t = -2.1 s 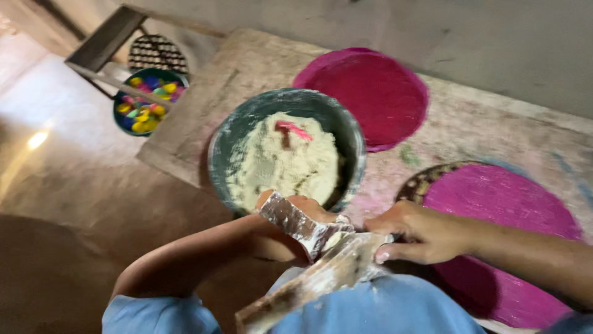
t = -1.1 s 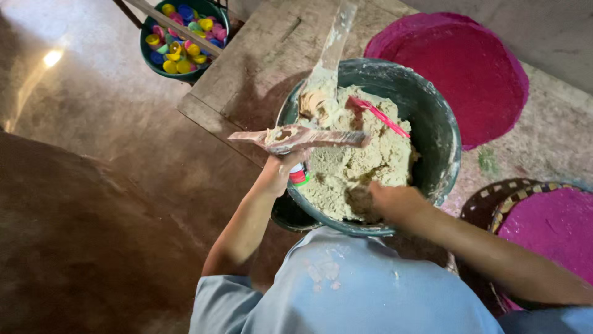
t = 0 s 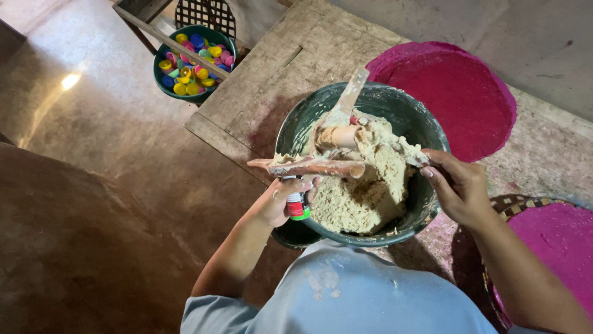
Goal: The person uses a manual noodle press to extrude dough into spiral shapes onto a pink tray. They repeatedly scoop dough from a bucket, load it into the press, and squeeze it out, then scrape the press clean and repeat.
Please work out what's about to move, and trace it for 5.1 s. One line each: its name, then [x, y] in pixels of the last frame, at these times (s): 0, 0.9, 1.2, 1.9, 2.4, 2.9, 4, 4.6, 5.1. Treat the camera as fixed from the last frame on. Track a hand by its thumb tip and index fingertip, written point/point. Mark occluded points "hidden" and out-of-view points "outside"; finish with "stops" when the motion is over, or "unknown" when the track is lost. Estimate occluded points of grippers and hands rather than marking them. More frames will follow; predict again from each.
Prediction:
noodle press barrel with dark wooden handles: [295, 172] [294, 157] [289, 157] [325, 163] [303, 152] [261, 146] [304, 144] [310, 137] [317, 151]
white press plunger with wooden handle: [335, 130] [325, 108] [323, 115] [335, 108] [315, 105] [285, 97] [329, 99] [311, 87] [334, 106]
flat wooden dough spatula: [408, 153] [375, 167] [410, 159] [384, 143] [356, 124] [373, 132] [317, 129] [364, 153] [364, 157]
left hand: [308, 184]/[315, 166] [306, 173]/[315, 154] [304, 171]/[306, 151] [339, 177]/[321, 122] [323, 168]/[297, 116] [288, 152]/[285, 130] [322, 150]/[318, 128] [319, 140]/[311, 111] [317, 144]/[299, 104]
right hand: [426, 168]/[422, 152] [385, 178]/[384, 167] [423, 169]/[409, 160] [400, 154]/[403, 144] [404, 142]/[382, 125] [397, 139]/[397, 134] [367, 177]/[348, 156] [383, 172]/[373, 156] [390, 164]/[382, 154]

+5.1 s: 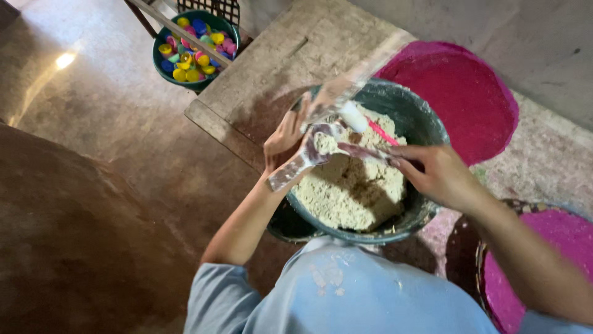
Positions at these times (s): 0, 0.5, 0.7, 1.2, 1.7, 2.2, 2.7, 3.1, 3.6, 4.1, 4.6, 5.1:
noodle press barrel with dark wooden handles: [321, 145] [239, 122] [295, 141] [537, 302] outside outside [563, 309] [562, 304] [542, 279] [554, 280] [558, 260] [561, 255]
white press plunger with wooden handle: [341, 100] [256, 75] [343, 90] outside outside outside outside outside [580, 285] outside [584, 254] [590, 254]
flat wooden dough spatula: [369, 153] [362, 197] [353, 196] [362, 199] stops
left hand: [321, 137]/[306, 96] [264, 131]/[262, 122] [322, 167]/[322, 147] outside/[558, 302] outside [592, 236]/outside [533, 214]/[549, 228] [532, 209]/[546, 226] [492, 225]/[504, 234] [548, 246]/[549, 228] [527, 170]/[540, 192] [528, 166]/[543, 189]
right hand: [395, 162]/[386, 151] [389, 208]/[381, 204] [365, 204]/[370, 197] outside outside outside outside outside outside/[592, 331] outside outside/[583, 304] outside

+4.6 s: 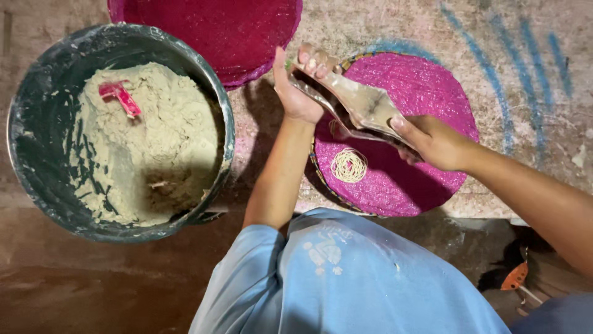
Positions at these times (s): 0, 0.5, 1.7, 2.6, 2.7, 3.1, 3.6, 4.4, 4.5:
noodle press barrel with dark wooden handles: [352, 122] [354, 115] [377, 80] [390, 58] [390, 58] [399, 46] [327, 149] [70, 246] [107, 222]
white press plunger with wooden handle: [367, 104] [372, 100] [396, 66] [407, 44] [405, 44] [417, 35] [390, 134] [164, 195] [92, 196]
left hand: [278, 50]/[301, 67] [281, 44]/[304, 62] [314, 2]/[336, 21] outside outside/[368, 4] [365, 44]/[364, 26] [358, 165]/[358, 154] [49, 255]/[75, 231] [106, 223]/[130, 207]
right hand: [398, 118]/[397, 142] [403, 111]/[405, 132] [428, 79]/[427, 94] [435, 59]/[435, 70] [435, 60]/[434, 73] [443, 58]/[443, 78] [453, 170]/[461, 103] [200, 137]/[194, 131] [95, 116]/[64, 126]

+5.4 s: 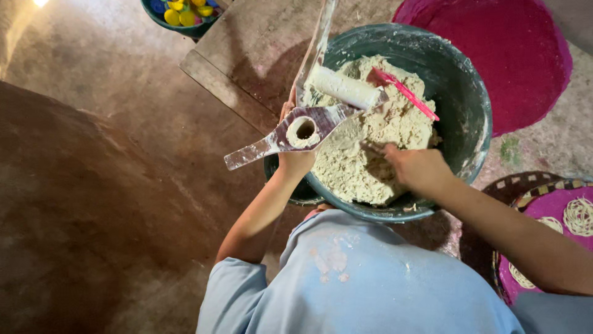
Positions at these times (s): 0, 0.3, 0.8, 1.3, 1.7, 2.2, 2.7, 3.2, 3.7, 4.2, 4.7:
noodle press barrel with dark wooden handles: [304, 132] [302, 131] [332, 122] [353, 140] [344, 104] [354, 97] [359, 137] [341, 134] [342, 134] [337, 126] [350, 106]
white press plunger with wooden handle: [322, 79] [319, 77] [360, 78] [408, 111] [375, 43] [376, 42] [415, 99] [394, 91] [392, 91] [378, 59] [372, 40]
flat wooden dough spatula: [375, 147] [371, 184] [438, 160] [385, 145] [387, 128] [390, 135] [377, 149] [406, 129] [384, 143] [360, 85] [384, 125]
left hand: [324, 124]/[313, 112] [324, 127]/[313, 118] [345, 128]/[341, 99] [367, 154]/[365, 114] [354, 100]/[353, 63] [362, 98]/[359, 52] [376, 146]/[382, 112] [358, 146]/[363, 104] [353, 137]/[359, 93] [351, 112]/[352, 75] [356, 104]/[348, 71]
right hand: [396, 161]/[395, 154] [399, 201]/[383, 179] [467, 178]/[457, 179] [419, 160]/[402, 148] [407, 155]/[399, 130] [408, 151]/[402, 131] [409, 159]/[407, 148] [455, 137]/[456, 129] [447, 155]/[436, 140] [412, 141]/[406, 113] [403, 153]/[399, 128]

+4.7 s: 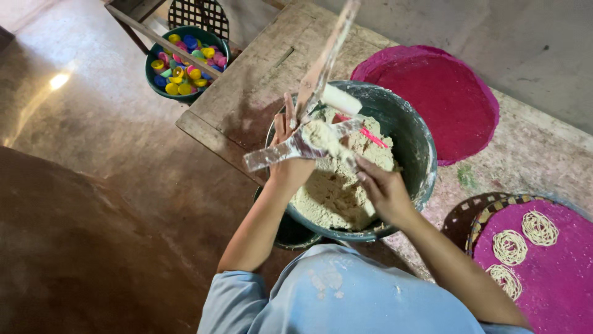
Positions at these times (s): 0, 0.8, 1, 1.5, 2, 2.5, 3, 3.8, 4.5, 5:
noodle press barrel with dark wooden handles: [313, 141] [458, 249] [505, 275] outside outside [578, 320] [545, 283] [565, 275] [562, 276] [585, 265]
white press plunger with wooden handle: [322, 91] outside outside outside outside outside [586, 289] outside outside outside
flat wooden dough spatula: [345, 156] [344, 211] stops
woven tray with pink cloth: [537, 264] [537, 264] [537, 264] [537, 264] [522, 267] [566, 276] stops
left hand: [318, 139]/[308, 114] [468, 274]/[481, 238] [514, 299]/[513, 273] [563, 309]/[567, 272] [456, 246]/[460, 215] [555, 225]/outside [518, 196]/[538, 203] [540, 191]/[568, 201] [490, 251]/[514, 243] [568, 183]/[582, 193]
right hand: [363, 177]/[358, 157] outside outside outside outside outside outside outside outside outside

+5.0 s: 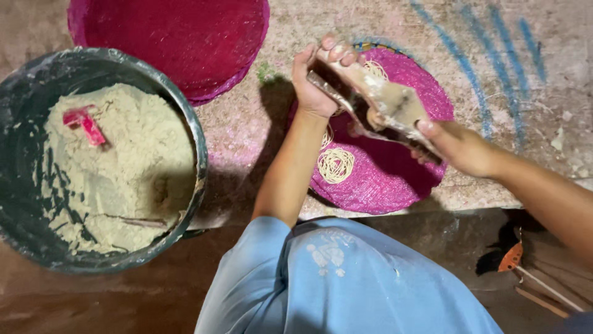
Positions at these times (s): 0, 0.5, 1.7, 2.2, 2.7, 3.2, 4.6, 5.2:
noodle press barrel with dark wooden handles: [369, 119] [368, 113] [386, 150] [383, 177] [386, 173] [390, 152] [400, 128] [417, 114]
white press plunger with wooden handle: [394, 104] [390, 100] [414, 134] [408, 168] [412, 164] [415, 144] [418, 117] [442, 106]
left hand: [309, 48]/[325, 51] [307, 41]/[322, 46] [341, 94]/[363, 84] [327, 102]/[344, 123] [325, 100]/[346, 119] [365, 124]/[382, 144] [345, 54]/[361, 73] [380, 74]/[397, 98]
right hand: [427, 122]/[424, 138] [422, 118]/[418, 149] [454, 159]/[433, 185] [434, 185]/[433, 206] [437, 181]/[441, 195] [446, 168]/[440, 177] [449, 132]/[443, 134] [471, 126]/[467, 135]

